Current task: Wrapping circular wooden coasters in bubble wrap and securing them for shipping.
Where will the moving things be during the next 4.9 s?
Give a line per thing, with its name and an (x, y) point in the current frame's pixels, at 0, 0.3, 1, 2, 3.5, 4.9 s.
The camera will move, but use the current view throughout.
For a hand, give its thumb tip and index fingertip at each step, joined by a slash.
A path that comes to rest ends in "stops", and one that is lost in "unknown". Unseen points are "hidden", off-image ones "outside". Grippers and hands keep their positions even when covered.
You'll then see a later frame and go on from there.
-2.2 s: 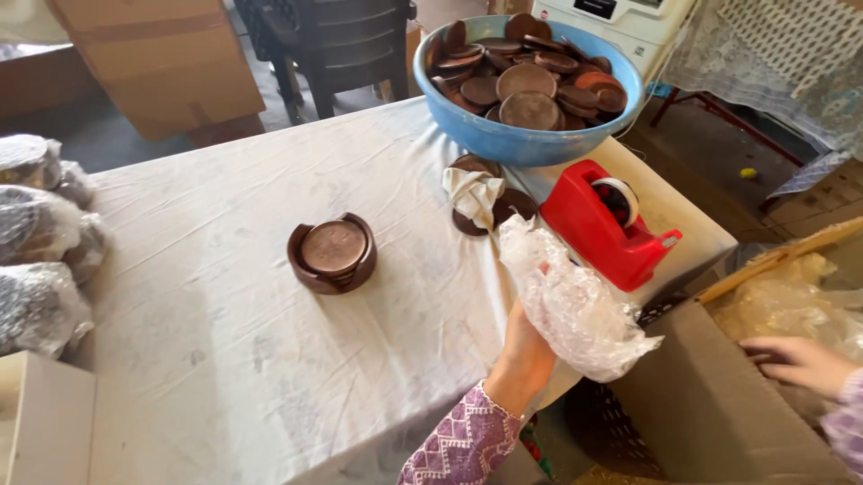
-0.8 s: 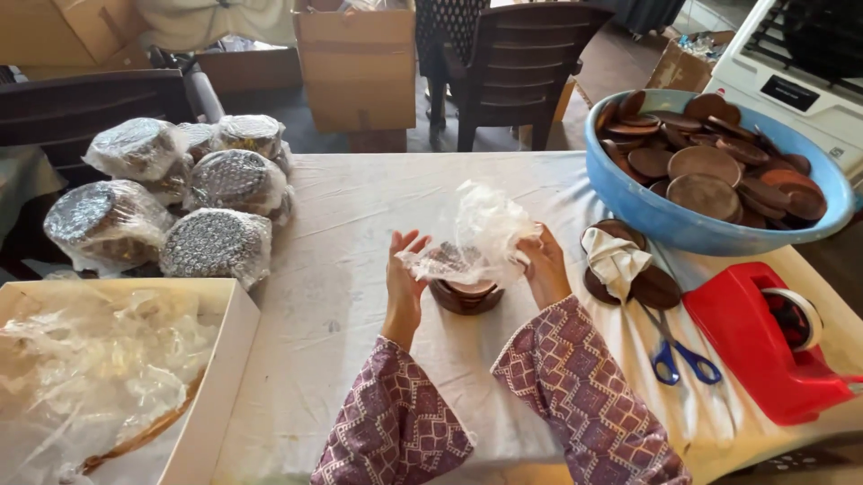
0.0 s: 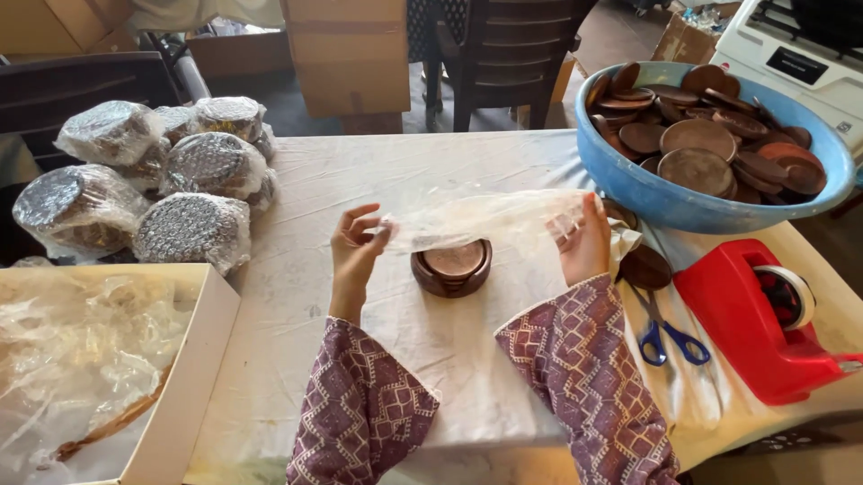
clear bubble wrap sheet: (483, 218) (488, 295) (464, 279) (458, 262) (467, 255) (499, 282)
left hand: (398, 231)/(380, 208) (433, 237)/(408, 199) (409, 222)/(403, 222) (410, 221)/(405, 224) (365, 222)/(363, 212) (509, 217)/(496, 190)
right hand: (582, 196)/(572, 201) (555, 201)/(544, 210) (544, 209)/(537, 206) (467, 259)/(490, 226) (562, 210)/(554, 211) (521, 221)/(529, 204)

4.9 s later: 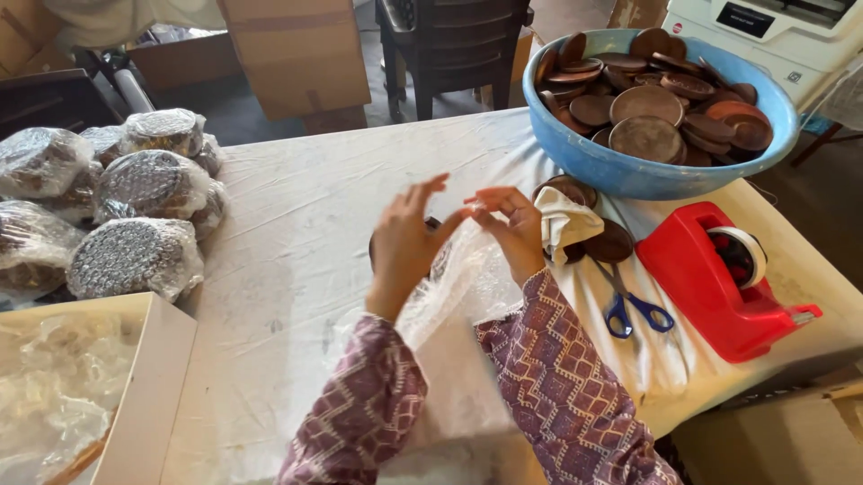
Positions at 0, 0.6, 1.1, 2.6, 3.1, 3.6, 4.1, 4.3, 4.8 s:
clear bubble wrap sheet: (458, 276) (431, 265) (424, 259) (459, 240) (434, 237) (434, 242) (426, 252) (450, 210) (439, 221)
left hand: (458, 210)/(442, 183) (402, 195)/(401, 195) (337, 186)/(340, 188) (406, 219)/(363, 199) (322, 188)/(339, 199) (317, 184)/(327, 199) (388, 205)/(383, 196) (405, 214)/(399, 191) (369, 197)/(373, 179)
right hand: (474, 211)/(481, 193) (460, 224)/(463, 219) (504, 203)/(503, 204) (533, 176)/(527, 175) (535, 175)/(527, 191) (537, 168)/(548, 152) (409, 206)/(408, 177) (460, 124)/(469, 125) (500, 121)/(517, 135)

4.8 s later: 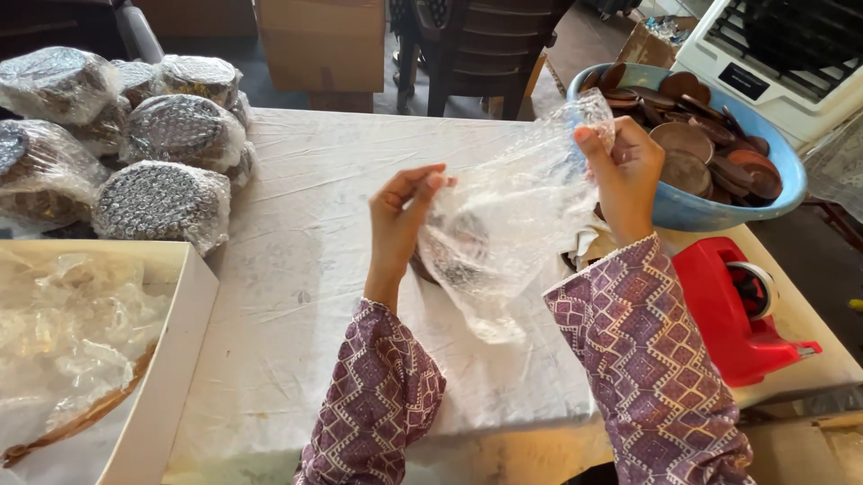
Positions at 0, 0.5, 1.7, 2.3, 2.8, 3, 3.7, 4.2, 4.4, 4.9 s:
clear bubble wrap sheet: (502, 216) (507, 228) (520, 224) (476, 239) (474, 249) (473, 246) (473, 246) (456, 232) (440, 215) (445, 252)
left hand: (439, 180)/(443, 164) (466, 199)/(448, 169) (450, 187)/(423, 162) (440, 193)/(434, 166) (468, 198)/(460, 182) (450, 186)/(448, 191) (421, 172)/(424, 172) (403, 154)/(399, 142) (397, 103)/(386, 83) (447, 123)/(419, 83)
right hand: (582, 130)/(591, 147) (593, 145)/(599, 145) (622, 189)/(633, 178) (479, 200)/(494, 173) (483, 196)/(491, 188) (493, 190)/(506, 190) (509, 207)/(485, 206) (518, 251)/(510, 224) (522, 266)/(506, 225) (514, 201)/(516, 190)

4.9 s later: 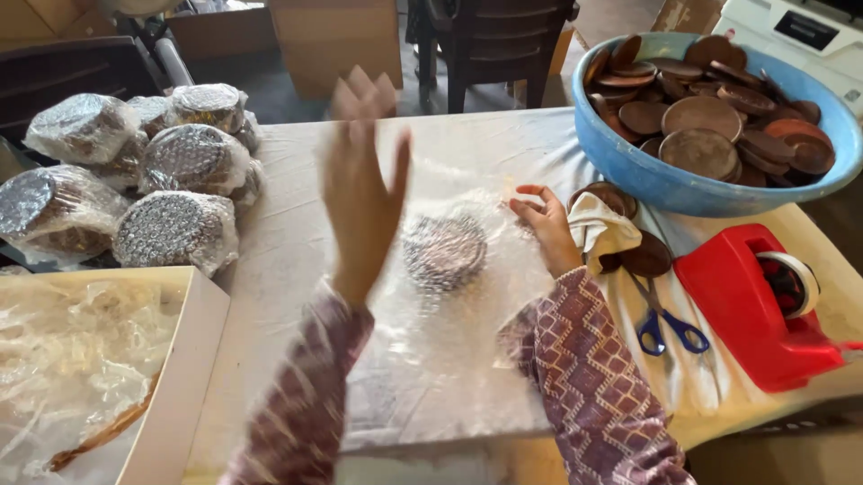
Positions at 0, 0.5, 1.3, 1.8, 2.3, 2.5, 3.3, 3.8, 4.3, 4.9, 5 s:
clear bubble wrap sheet: (452, 263) (449, 295) (431, 284) (410, 278) (406, 276) (398, 276) (370, 272) (360, 259) (354, 273) (397, 262) (399, 261)
wooden coaster set in round holder: (444, 251) (444, 251) (444, 251) (444, 251) (444, 251) (431, 259) (422, 260) (493, 216) (523, 212) stops
left hand: (411, 145)/(376, 112) (381, 242)/(366, 230) (427, 250)/(414, 226) (403, 248)/(374, 213) (394, 245)/(366, 218) (384, 241)/(359, 219) (353, 236)/(316, 224) (365, 254)/(339, 247) (395, 269)/(370, 241) (426, 256)/(403, 233) (428, 258)/(409, 233)
right hand: (515, 205)/(518, 192) (532, 212)/(536, 209) (511, 215)/(516, 209) (500, 244)/(498, 233) (485, 244)/(485, 237) (477, 263)/(475, 232) (432, 289)/(454, 215) (471, 242)/(521, 188) (446, 243)/(472, 196) (451, 281)/(461, 249) (465, 269)/(468, 235)

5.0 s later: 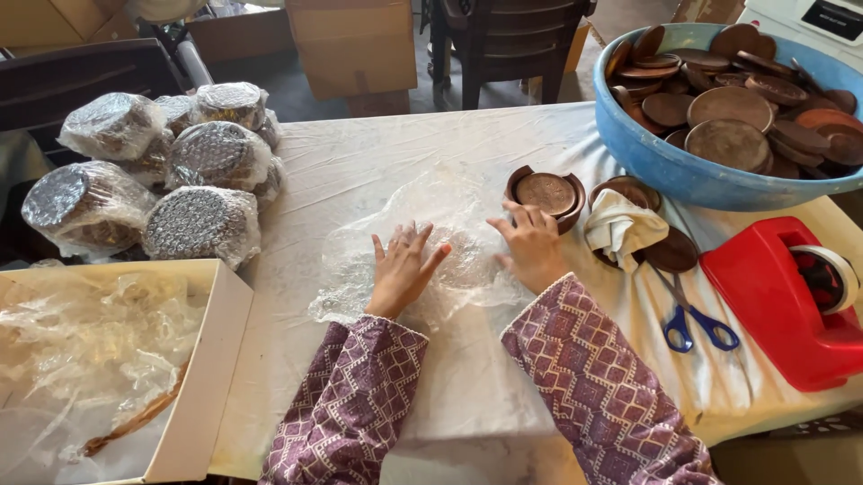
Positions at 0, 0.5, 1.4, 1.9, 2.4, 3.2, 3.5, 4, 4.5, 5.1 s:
clear bubble wrap sheet: (418, 249) (417, 253) (424, 268) (427, 265) (425, 265) (426, 273) (429, 272) (427, 277) (427, 280) (441, 259)
wooden coaster set in round holder: (545, 199) (545, 199) (545, 199) (545, 199) (545, 199) (545, 199) (545, 199) (542, 201) (544, 201) (554, 179)
left hand: (448, 247)/(427, 222) (454, 262)/(439, 227) (372, 213)/(349, 220) (443, 277)/(411, 223) (377, 297)/(349, 242) (437, 272)/(441, 262) (469, 294)/(455, 247) (455, 273)/(426, 261) (458, 280)/(430, 237) (480, 272)/(458, 223)
right hand: (484, 259)/(488, 225) (442, 285)/(446, 232) (466, 327)/(447, 254) (456, 280)/(466, 222) (461, 294)/(480, 210) (473, 261)/(479, 208) (490, 235)/(493, 212) (519, 213)/(550, 184) (511, 216)/(546, 185) (541, 200)/(561, 173)

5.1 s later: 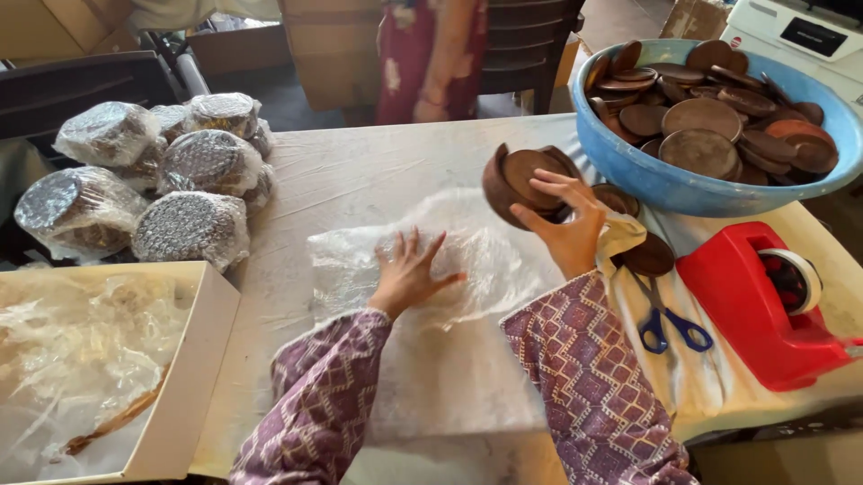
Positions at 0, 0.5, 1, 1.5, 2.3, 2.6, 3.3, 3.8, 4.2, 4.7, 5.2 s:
clear bubble wrap sheet: (425, 263) (437, 252) (437, 252) (443, 263) (447, 263) (447, 264) (442, 264) stops
wooden coaster set in round holder: (531, 185) (481, 223) (471, 244) (458, 231) (475, 259) (470, 256) (481, 242) (487, 222) (483, 234) (470, 246) (466, 252)
left hand: (463, 276)/(443, 228) (454, 252)/(435, 218) (469, 271)/(467, 239) (464, 254)/(441, 236) (457, 251)/(460, 254) (453, 248)/(453, 252) (432, 237)/(402, 210) (453, 308)/(418, 221) (449, 309)/(414, 220) (441, 299)/(403, 218) (441, 301)/(402, 219)
right hand: (519, 205)/(537, 179) (474, 247)/(485, 221) (467, 262)/(470, 231) (514, 207)/(507, 214) (509, 253)/(490, 212) (507, 214)/(503, 224) (498, 231)/(493, 219) (510, 206)/(516, 201) (502, 217)/(507, 209) (486, 223)/(483, 223) (482, 230)/(493, 234)

